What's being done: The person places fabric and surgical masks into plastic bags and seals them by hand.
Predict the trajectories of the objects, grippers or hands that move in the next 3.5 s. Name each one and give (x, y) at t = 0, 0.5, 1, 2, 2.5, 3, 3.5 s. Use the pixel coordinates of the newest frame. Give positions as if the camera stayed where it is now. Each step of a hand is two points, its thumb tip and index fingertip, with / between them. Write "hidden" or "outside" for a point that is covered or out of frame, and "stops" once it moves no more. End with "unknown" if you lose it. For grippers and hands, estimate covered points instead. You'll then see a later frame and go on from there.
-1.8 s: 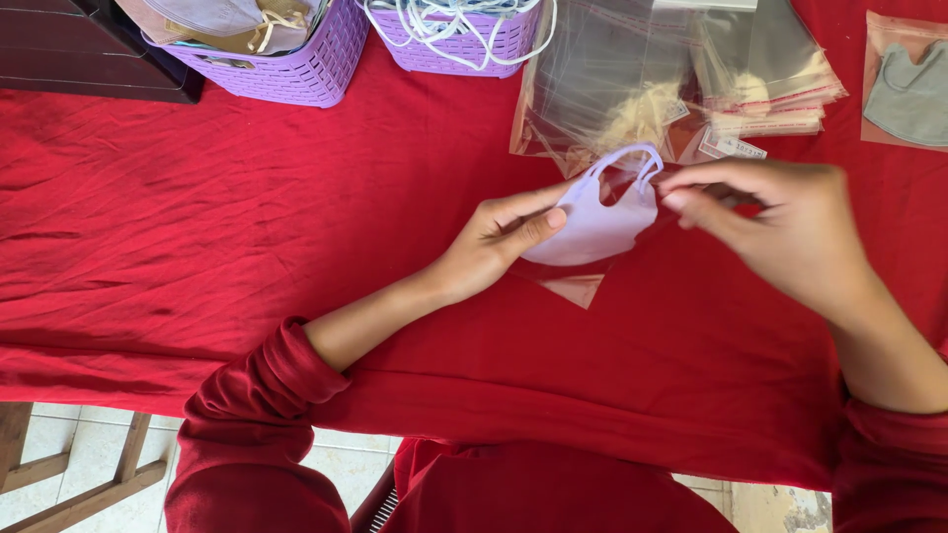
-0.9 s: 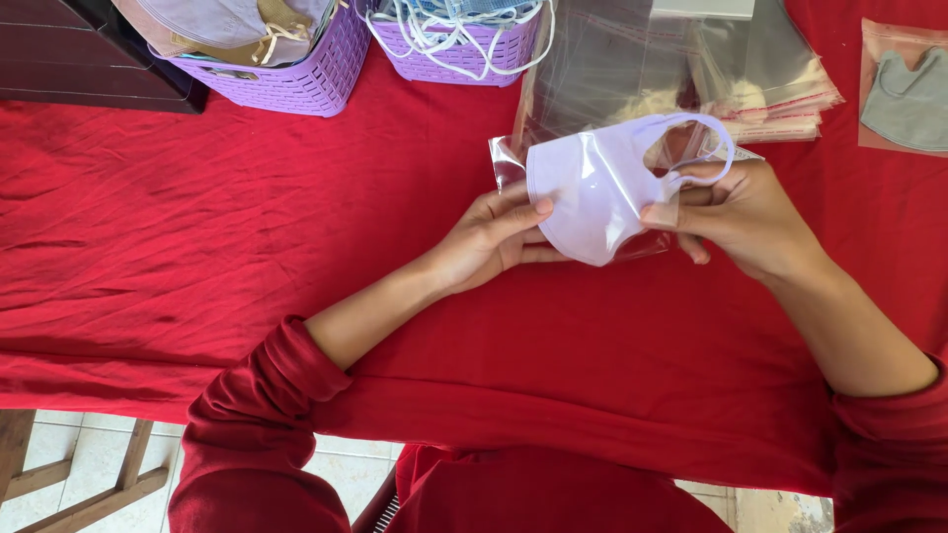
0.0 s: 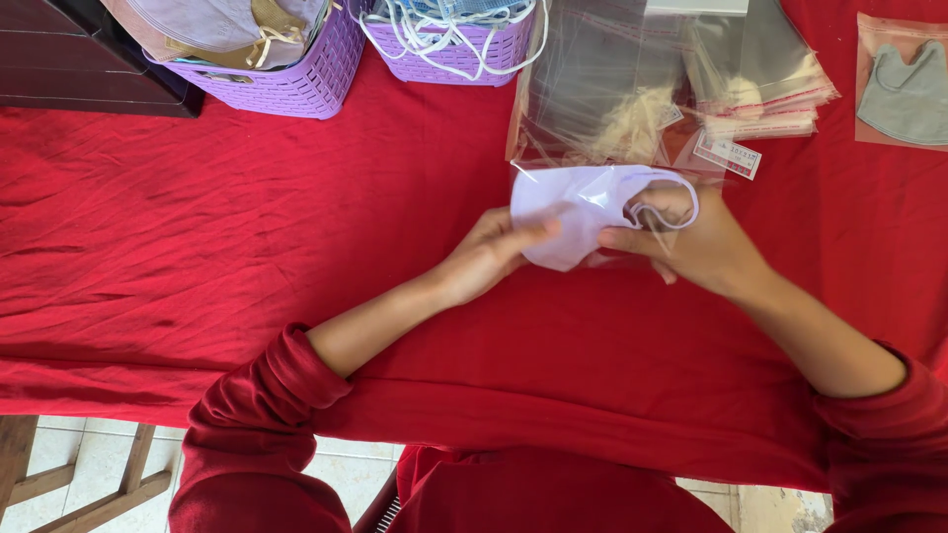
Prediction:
lavender fabric mask: (575, 210) (539, 153) (585, 263) (565, 271) (577, 284) (568, 293) (560, 296)
clear plastic bag: (585, 212) (539, 149) (590, 249) (570, 256) (583, 276) (576, 282) (564, 281)
left hand: (562, 224)/(579, 219) (532, 182)/(535, 162) (547, 214)/(543, 204) (519, 202)/(510, 168) (546, 217)/(544, 210) (569, 217)/(557, 214) (560, 215)/(551, 210)
right hand: (596, 241)/(618, 232) (648, 194)/(634, 149) (629, 227)/(624, 220) (599, 298)/(587, 274) (576, 205)/(573, 197) (566, 232)/(577, 219) (590, 195)/(579, 187)

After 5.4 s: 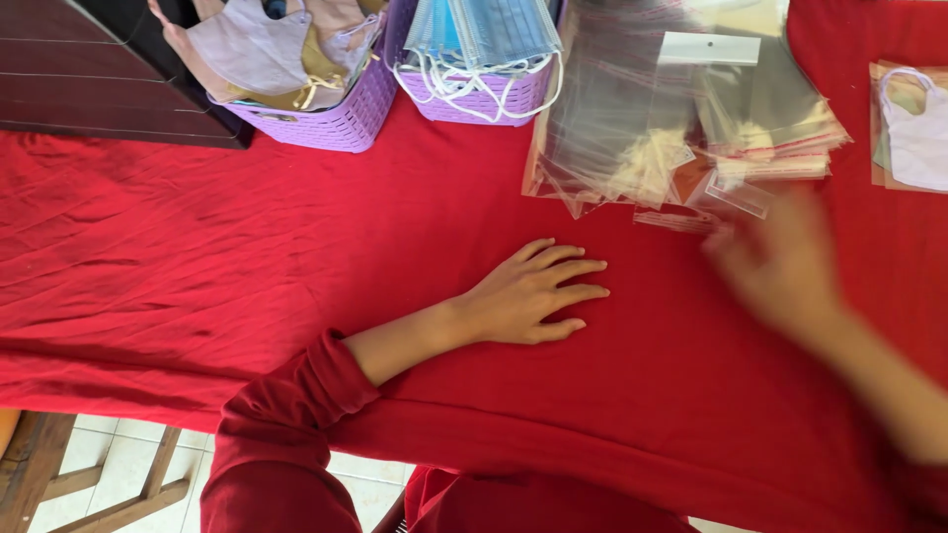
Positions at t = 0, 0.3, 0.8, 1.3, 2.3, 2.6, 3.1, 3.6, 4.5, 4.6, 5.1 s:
lavender fabric mask: (252, 50) (252, 50) (268, 42) (346, 98) (596, 274) (587, 272) stops
clear plastic bag: hidden hidden hidden hidden hidden hidden hidden (618, 136) (590, 292) (598, 291) (600, 291)
clear bag with white header: (693, 130) (693, 130) (693, 130) (693, 130) (693, 130) (714, 114) (745, 68) (757, 93) stops
left hand: (581, 324)/(605, 291) (554, 282)/(563, 263) (242, 77)/(217, 52) outside (593, 350)/(605, 303) (589, 350)/(603, 303) (589, 351)/(603, 302) (587, 352)/(600, 301) (557, 276)/(572, 257) (569, 281)/(587, 261) (565, 267)/(574, 251)
right hand: (747, 230)/(748, 223) (620, 343)/(596, 295) (622, 342)/(597, 287) (623, 343)/(599, 290) (669, 196)/(672, 172) (710, 156)/(707, 155) (772, 99)/(750, 81) (640, 112)/(642, 94) (643, 264)/(644, 215) (644, 265)/(636, 239) (631, 275)/(642, 253)

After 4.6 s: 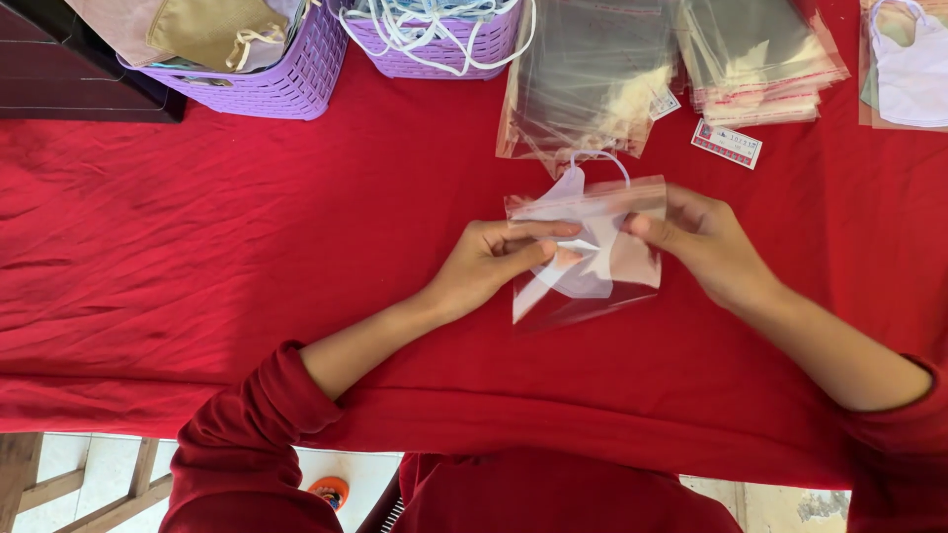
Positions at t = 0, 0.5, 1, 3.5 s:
lavender fabric mask: (575, 237) (575, 237) (575, 237) (617, 152)
clear plastic bag: (585, 252) (588, 252) (586, 246) (576, 213)
left hand: (554, 244)/(573, 220) (550, 230)/(558, 211) (576, 280)/(587, 208) (572, 224)/(589, 207)
right hand: (633, 220)/(623, 192) (620, 233)/(630, 208) (575, 302)/(592, 215) (654, 161)/(676, 116)

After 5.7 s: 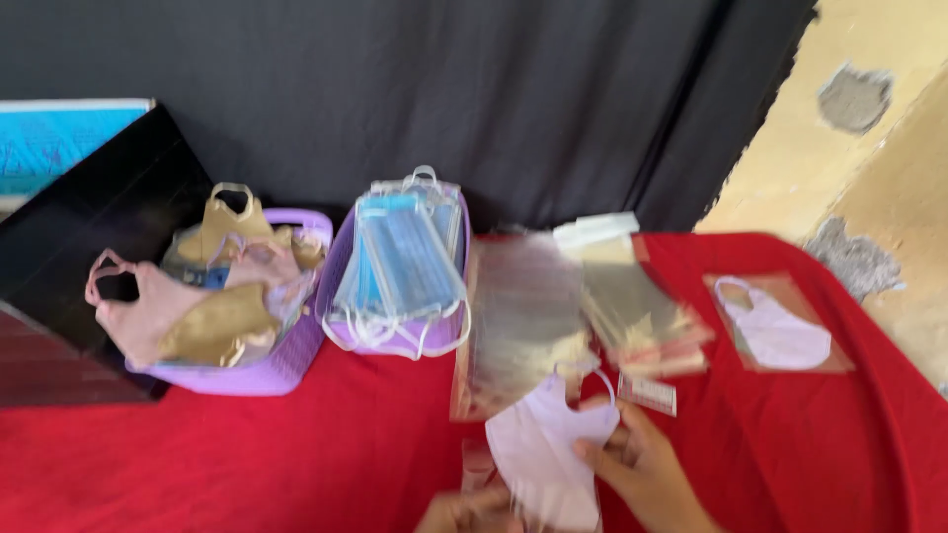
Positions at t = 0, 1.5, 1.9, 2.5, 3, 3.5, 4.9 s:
lavender fabric mask: (545, 452) outside outside (552, 468) (559, 486) (546, 481) (546, 511)
clear plastic bag: hidden outside outside (535, 477) (544, 487) (553, 483) (555, 490)
right hand: (578, 443)/(579, 412) (586, 492)/(574, 472) (571, 528)/(575, 526) (591, 461)/(585, 460) (578, 476)/(570, 464) (567, 482)/(559, 470) (581, 481)/(578, 483)

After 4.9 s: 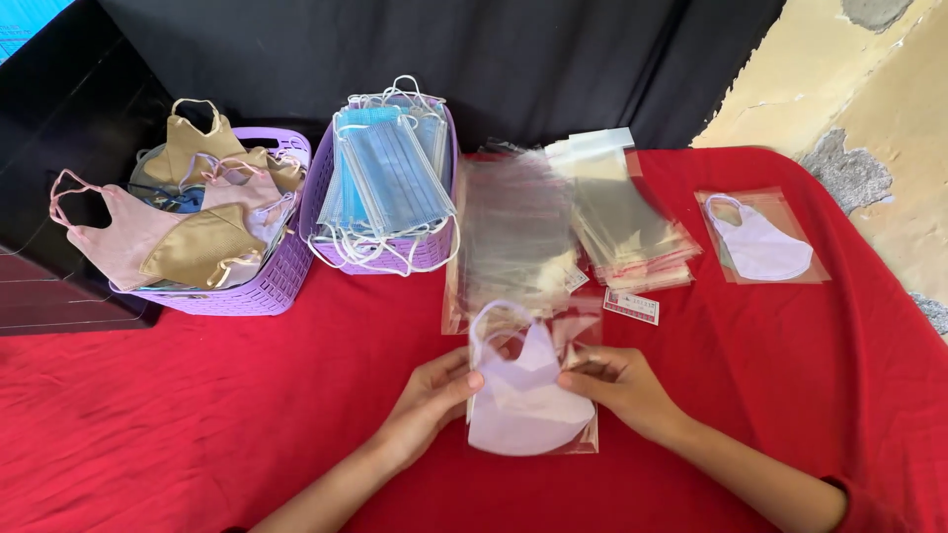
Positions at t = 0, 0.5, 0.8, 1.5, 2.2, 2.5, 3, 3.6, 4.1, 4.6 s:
lavender fabric mask: (526, 400) (532, 394) (715, 240) (749, 244) stops
clear plastic bag: (535, 382) (533, 375) (725, 225) (750, 234) stops
light blue surgical mask: (394, 178) (394, 178) hidden hidden (396, 172) (383, 163) (478, 314) (508, 439) (508, 434) (503, 441)
clear bag with white header: (618, 204) (618, 204) (618, 204) (618, 204) (618, 204) (618, 204) (618, 204) (618, 204) (609, 216) (531, 367)
left hand: (488, 379)/(500, 350) (496, 407)/(472, 340) (535, 510)/(513, 398) (534, 499)/(514, 392) (385, 165)/(335, 172) (360, 154)/(353, 165) (433, 291)/(452, 274) (491, 426)/(448, 344) (482, 396)/(511, 392) (505, 401)/(517, 399)
right hand: (561, 380)/(559, 383) (584, 380)/(576, 372) (750, 236)/(750, 228) (616, 333)/(611, 298) (542, 425)/(523, 376) (542, 427)/(524, 376) (539, 422)/(527, 381) (656, 267)/(641, 237) (648, 274)/(627, 268) (525, 451)/(512, 434)

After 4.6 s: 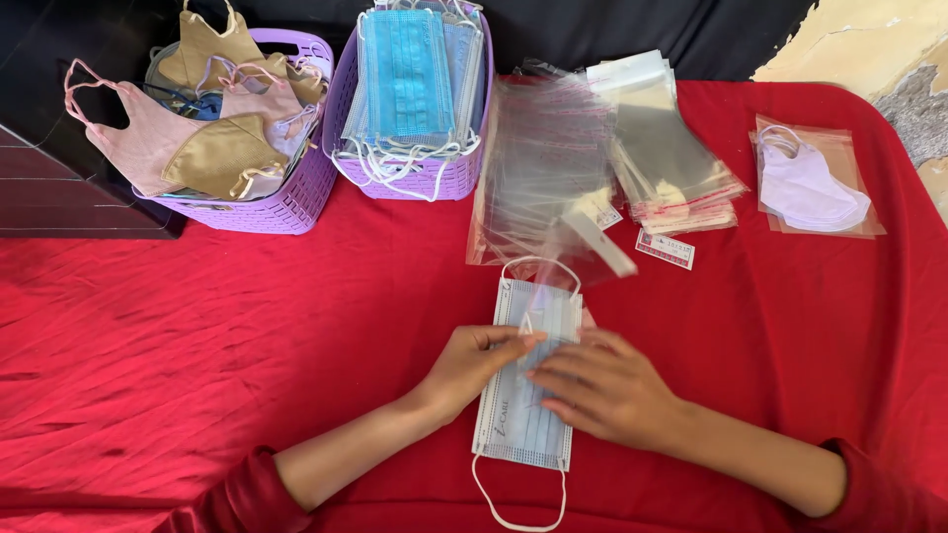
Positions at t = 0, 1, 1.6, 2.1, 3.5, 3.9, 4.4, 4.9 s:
light blue surgical mask: (529, 375) (546, 379) (543, 341) (544, 336) (611, 385) (608, 392) (610, 372) (584, 386)
clear bag with white header: (567, 303) (567, 342) (520, 291) (515, 293) (490, 269) stops
left hand: (534, 336)/(545, 336) (540, 352)/(553, 357) (537, 333)/(542, 323) (539, 331)/(534, 338) (532, 290)/(533, 284) (525, 289)/(527, 288) (526, 283)/(535, 291) (541, 295)/(548, 307)
right hand: (552, 385)/(540, 368) (524, 251)/(527, 195) (579, 323)/(578, 327) (555, 306)/(545, 311) (582, 333)/(577, 327) (586, 338)/(585, 332) (594, 325)/(597, 320) (559, 331)/(557, 327)

